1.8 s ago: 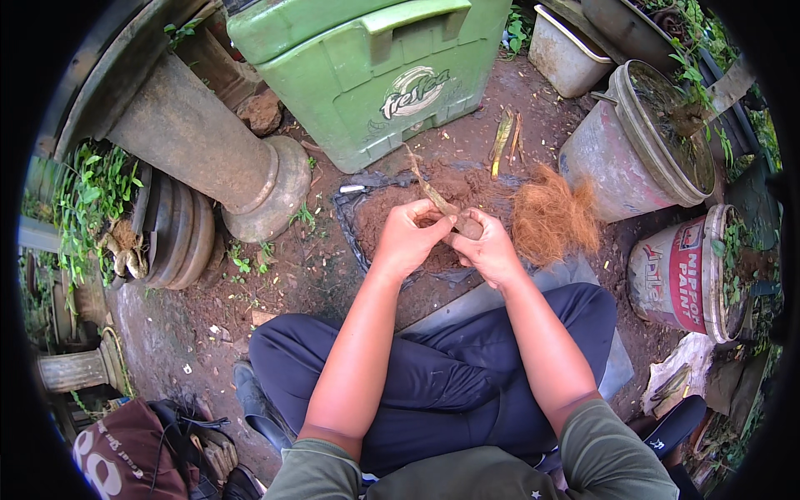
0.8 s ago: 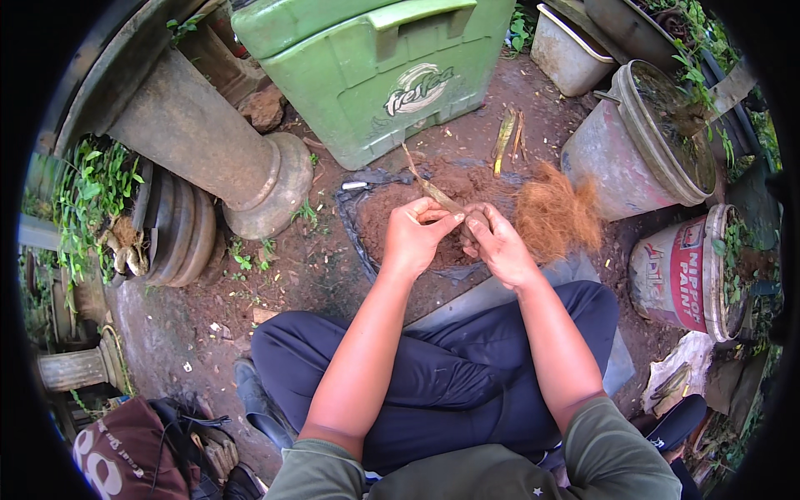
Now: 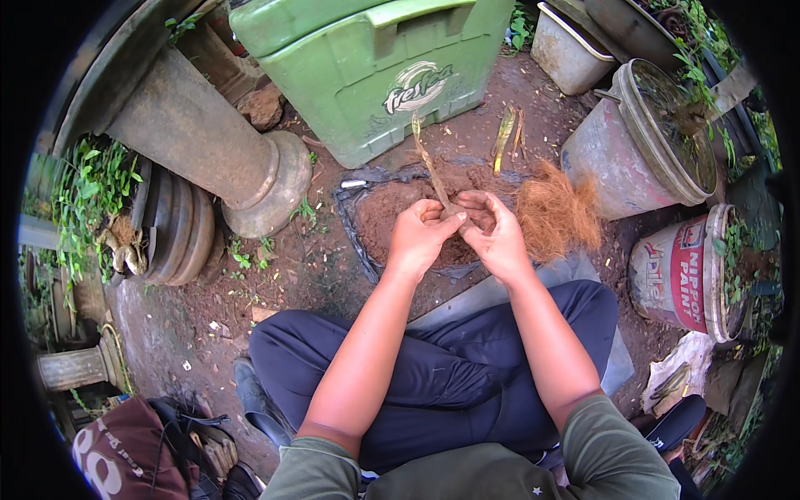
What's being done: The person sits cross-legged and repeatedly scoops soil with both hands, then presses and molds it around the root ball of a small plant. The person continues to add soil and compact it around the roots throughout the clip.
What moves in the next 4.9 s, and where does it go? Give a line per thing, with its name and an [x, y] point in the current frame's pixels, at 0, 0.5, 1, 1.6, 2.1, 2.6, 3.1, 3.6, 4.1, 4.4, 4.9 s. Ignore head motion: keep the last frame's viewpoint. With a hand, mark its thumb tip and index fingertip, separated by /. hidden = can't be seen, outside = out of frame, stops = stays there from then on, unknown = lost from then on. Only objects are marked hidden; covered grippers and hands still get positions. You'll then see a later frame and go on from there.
small plant with soil root ball: [452, 211] [411, 194] [417, 193] [417, 194] [416, 195] [417, 197] [418, 196] [418, 197] [418, 196] [419, 197] [438, 201]
left hand: [459, 213]/[450, 204] [405, 192]/[404, 187] [411, 193]/[411, 187] [413, 194]/[410, 188] [413, 195]/[409, 189] [414, 196]/[410, 190] [415, 196]/[411, 191] [415, 197]/[410, 191] [415, 198]/[410, 191] [415, 199]/[412, 189] [439, 201]/[434, 191]
right hand: [462, 227]/[463, 197] [486, 237]/[483, 225] [477, 247]/[477, 228] [478, 237]/[485, 228] [485, 215]/[489, 214] [472, 227]/[477, 217] [476, 228]/[474, 219] [479, 251]/[472, 219] [485, 246]/[495, 222] [492, 217]/[488, 207] [479, 214]/[469, 204]

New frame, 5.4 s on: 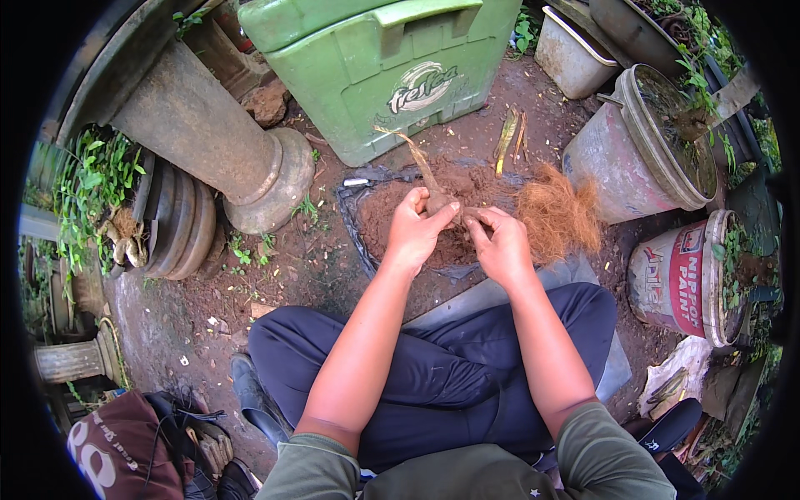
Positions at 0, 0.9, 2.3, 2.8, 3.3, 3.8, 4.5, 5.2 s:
small plant with soil root ball: [439, 199] [439, 200] [407, 192] [405, 189] [423, 195] [431, 196] [439, 199] [451, 209]
left hand: [455, 205]/[443, 191] [458, 209]/[445, 195] [428, 193]/[411, 185] [424, 193]/[404, 180] [444, 204]/[426, 189] [450, 204]/[432, 189] [455, 207]/[444, 191] [460, 215]/[451, 200]
right hand: [470, 225]/[467, 212] [465, 229]/[471, 218] [486, 224]/[483, 219] [506, 212]/[508, 201] [522, 208]/[530, 196] [514, 197]/[527, 186] [502, 205]/[508, 185] [475, 224]/[476, 209]

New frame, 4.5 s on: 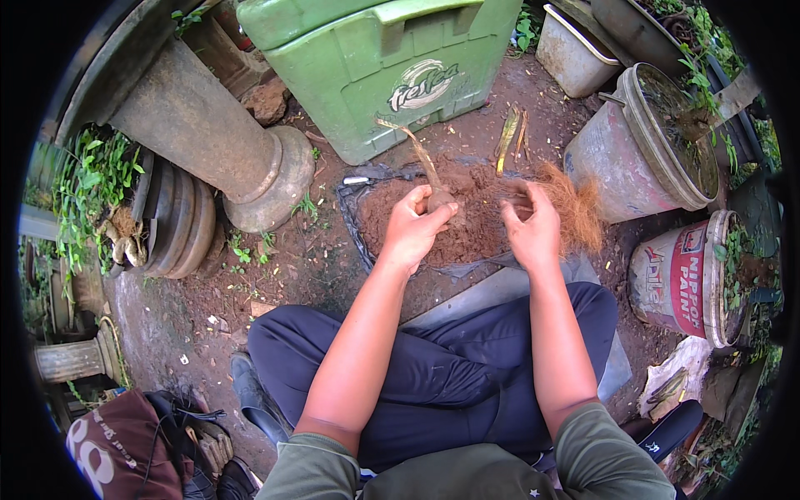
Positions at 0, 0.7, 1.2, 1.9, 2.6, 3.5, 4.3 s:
small plant with soil root ball: [440, 197] [452, 208] [447, 205] [451, 219] [448, 207] [453, 205] [458, 207]
left hand: [455, 206]/[445, 189] [461, 214]/[452, 198] [455, 208]/[444, 195] [460, 240]/[457, 208] [459, 225]/[444, 194] [457, 224]/[451, 197] [450, 207]/[453, 197]
right hand: [502, 204]/[509, 184] [475, 222]/[477, 207] [465, 228]/[470, 215] [467, 240]/[477, 230] [476, 227]/[471, 215] [480, 220]/[480, 210] [461, 221]/[463, 198]

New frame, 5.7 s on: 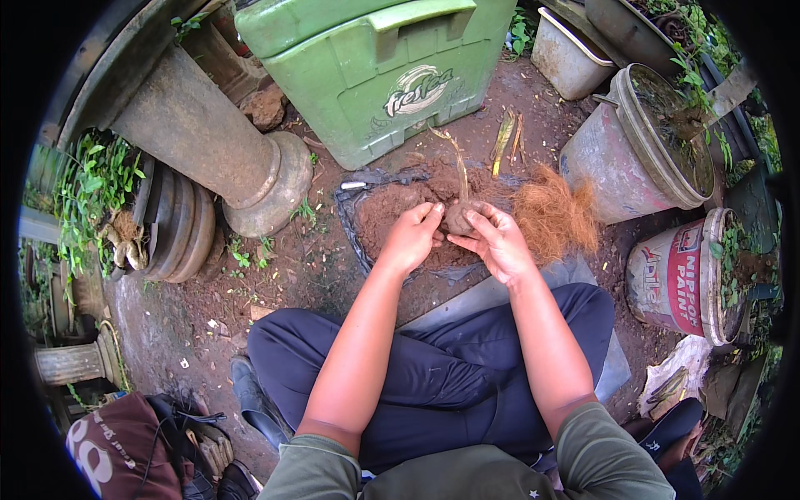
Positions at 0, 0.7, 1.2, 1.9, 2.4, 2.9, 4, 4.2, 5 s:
small plant with soil root ball: [461, 212] [459, 215] [461, 214] [454, 209] [455, 209] [455, 212] [449, 208] [450, 208] [439, 209]
left hand: [441, 206]/[447, 219] [434, 226]/[441, 214] [452, 234]/[456, 197] [445, 213]/[450, 195] [444, 209]/[450, 198] [449, 214]/[450, 202] [441, 211]/[442, 196] [442, 206]/[446, 197] [444, 213]/[440, 197]
right hand: [469, 212]/[462, 203] [463, 218]/[460, 206] [464, 214]/[457, 205] [463, 222]/[457, 200] [453, 225]/[463, 200] [451, 238]/[471, 202] [448, 234]/[456, 201] [449, 230]/[458, 202] [462, 217]/[463, 194]

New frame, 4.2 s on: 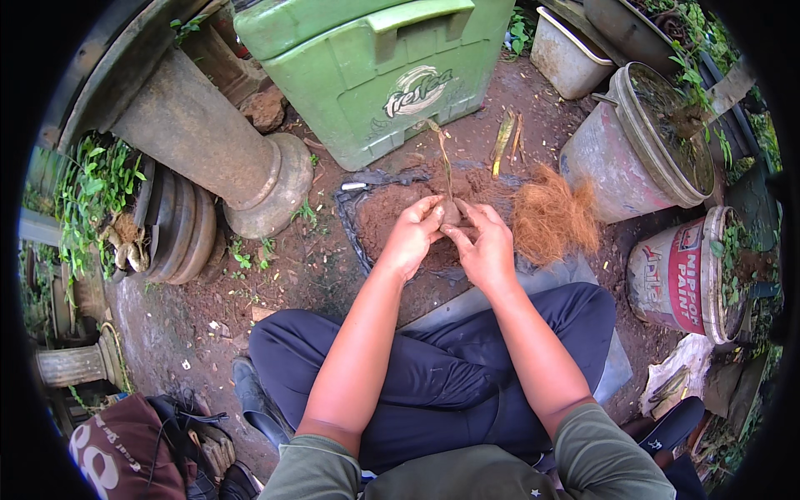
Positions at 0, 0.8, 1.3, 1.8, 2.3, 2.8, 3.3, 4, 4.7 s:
small plant with soil root ball: [450, 209] [440, 210] [460, 208] [459, 209] [466, 208] [462, 210] [458, 210] [387, 193] [396, 195]
left hand: [443, 207]/[446, 197] [445, 213]/[440, 197] [454, 230]/[457, 198] [464, 231]/[458, 199] [463, 231]/[458, 199] [458, 234]/[449, 187] [459, 232]/[447, 187] [400, 193]/[385, 182] [408, 197]/[392, 184]
right hand: [450, 231]/[458, 202] [462, 217]/[464, 194] [469, 211]/[463, 203] [473, 211]/[459, 205] [472, 211]/[464, 204] [471, 214]/[462, 206] [467, 221]/[458, 203] [451, 223]/[451, 206] [420, 210]/[434, 198]

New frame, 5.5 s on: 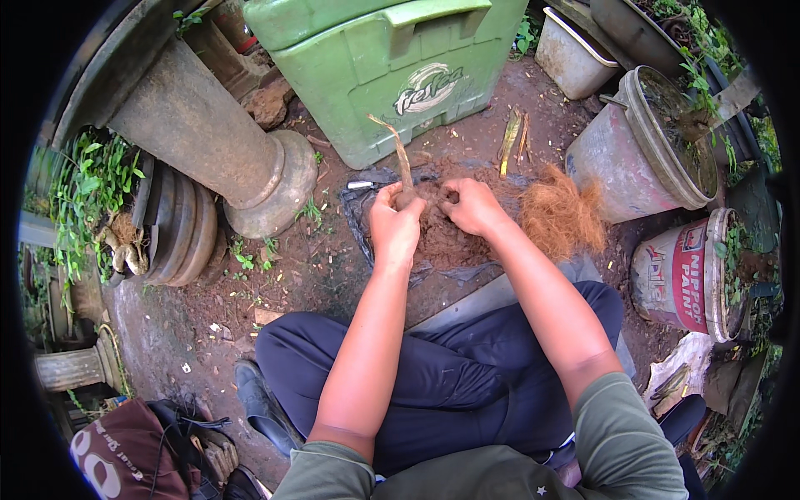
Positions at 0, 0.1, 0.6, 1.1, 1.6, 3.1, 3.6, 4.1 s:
small plant with soil root ball: [408, 195] [407, 195] [420, 193] [447, 201] [455, 202] [435, 190] [451, 194] [462, 202]
left hand: [421, 200]/[405, 184] [422, 200]/[405, 184] [426, 198]/[416, 182] [436, 196]/[443, 187] [460, 205]/[448, 194] [438, 189]/[428, 176] [451, 199]/[453, 181] [458, 207]/[461, 191]
right hand: [444, 207]/[444, 193] [447, 205]/[444, 192] [480, 201]/[489, 188] [485, 218]/[481, 213] [475, 216]/[473, 212] [442, 176]/[432, 179] [467, 197]/[453, 184] [468, 205]/[459, 195]

